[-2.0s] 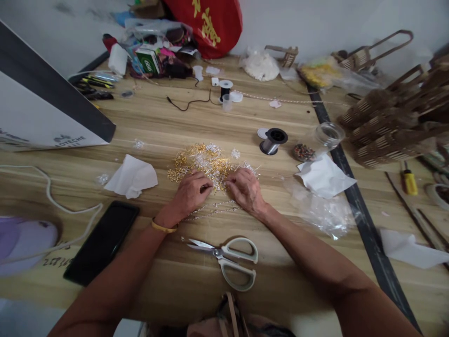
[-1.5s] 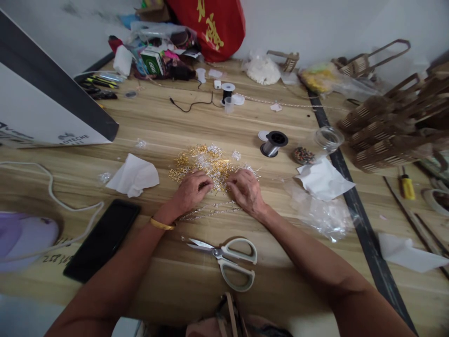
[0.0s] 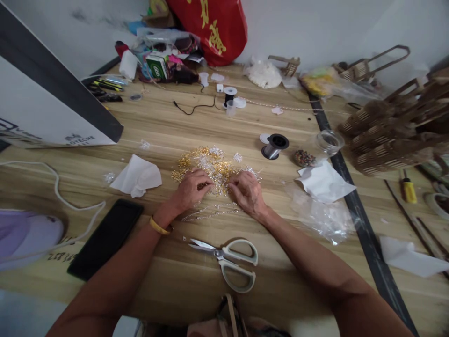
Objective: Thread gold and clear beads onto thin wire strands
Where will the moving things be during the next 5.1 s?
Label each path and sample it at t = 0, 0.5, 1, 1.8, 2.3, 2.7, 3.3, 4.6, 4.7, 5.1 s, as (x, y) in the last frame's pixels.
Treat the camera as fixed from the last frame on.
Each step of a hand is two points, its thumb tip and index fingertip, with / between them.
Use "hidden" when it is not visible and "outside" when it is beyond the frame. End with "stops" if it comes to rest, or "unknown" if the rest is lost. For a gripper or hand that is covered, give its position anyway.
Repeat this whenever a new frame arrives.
left hand: (213, 185)/(213, 187) (211, 184)/(213, 185) (211, 184)/(216, 184) (217, 187)/(218, 188) (220, 186)/(218, 189) (219, 182)/(219, 186) (224, 189)/(223, 187) stops

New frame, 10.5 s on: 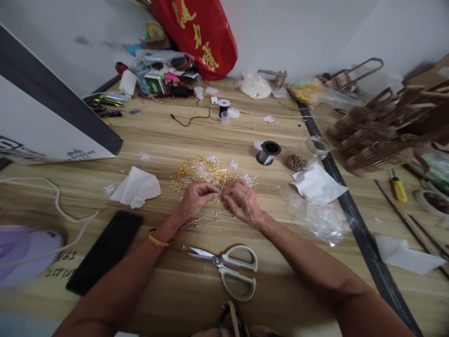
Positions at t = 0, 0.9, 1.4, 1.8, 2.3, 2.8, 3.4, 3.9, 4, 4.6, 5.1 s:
thin beading wire strand: (222, 193) (222, 193) (222, 193) (221, 193) (221, 194) (221, 194) (221, 193) (221, 192) (222, 191) (231, 182) (232, 181)
left hand: (221, 196)/(219, 194) (221, 196)/(219, 195) (221, 196)/(220, 194) (222, 197)/(220, 195) (222, 198)/(221, 195) (221, 196)/(221, 195) (221, 196)/(221, 189) (219, 194)/(220, 188) (219, 194)/(221, 189) (225, 203)/(228, 201) (223, 199)/(227, 200)
right hand: (225, 197)/(223, 197) (225, 198)/(223, 198) (225, 197)/(223, 198) (224, 198)/(223, 198) (224, 198)/(222, 198) (224, 198)/(222, 198) (223, 198)/(223, 197) (224, 197)/(222, 197) (226, 194)/(224, 195) (234, 184)/(233, 186) (234, 185)/(232, 184)

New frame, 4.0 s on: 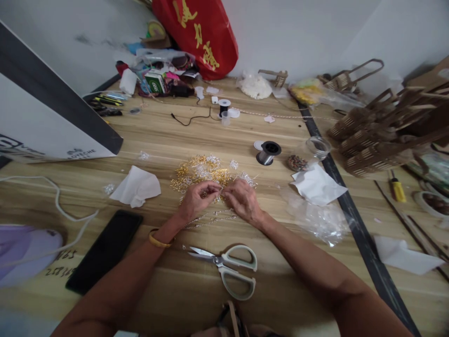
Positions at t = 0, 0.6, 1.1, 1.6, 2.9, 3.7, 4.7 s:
thin beading wire strand: (222, 191) (231, 182) (232, 181) (233, 181) (228, 186) (225, 190) (225, 191)
left hand: (219, 194)/(221, 189) (225, 203)/(228, 201) (223, 199)/(227, 200) (220, 200)/(222, 199) (211, 192)/(214, 191) (201, 187)/(202, 188) (191, 193)/(194, 196)
right hand: (226, 194)/(224, 195) (234, 184)/(233, 185) (234, 184)/(232, 184) (235, 185)/(233, 185) (231, 189)/(229, 190) (228, 193)/(227, 194) (228, 192)/(227, 194)

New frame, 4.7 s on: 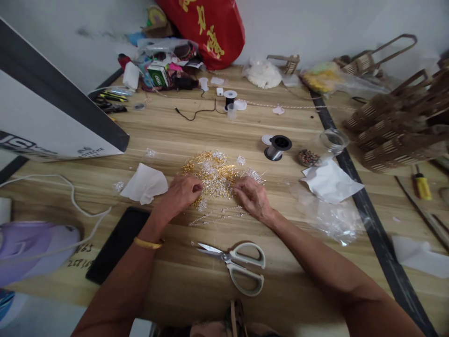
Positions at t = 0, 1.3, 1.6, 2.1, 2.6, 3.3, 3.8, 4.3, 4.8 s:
left hand: (198, 190)/(201, 193) (207, 185)/(210, 188) (209, 186)/(212, 189) (212, 189)/(214, 190) (213, 190)/(211, 192) (222, 192)/(225, 184) (221, 188)/(222, 188) (222, 188)/(223, 189) (218, 184)/(221, 186)

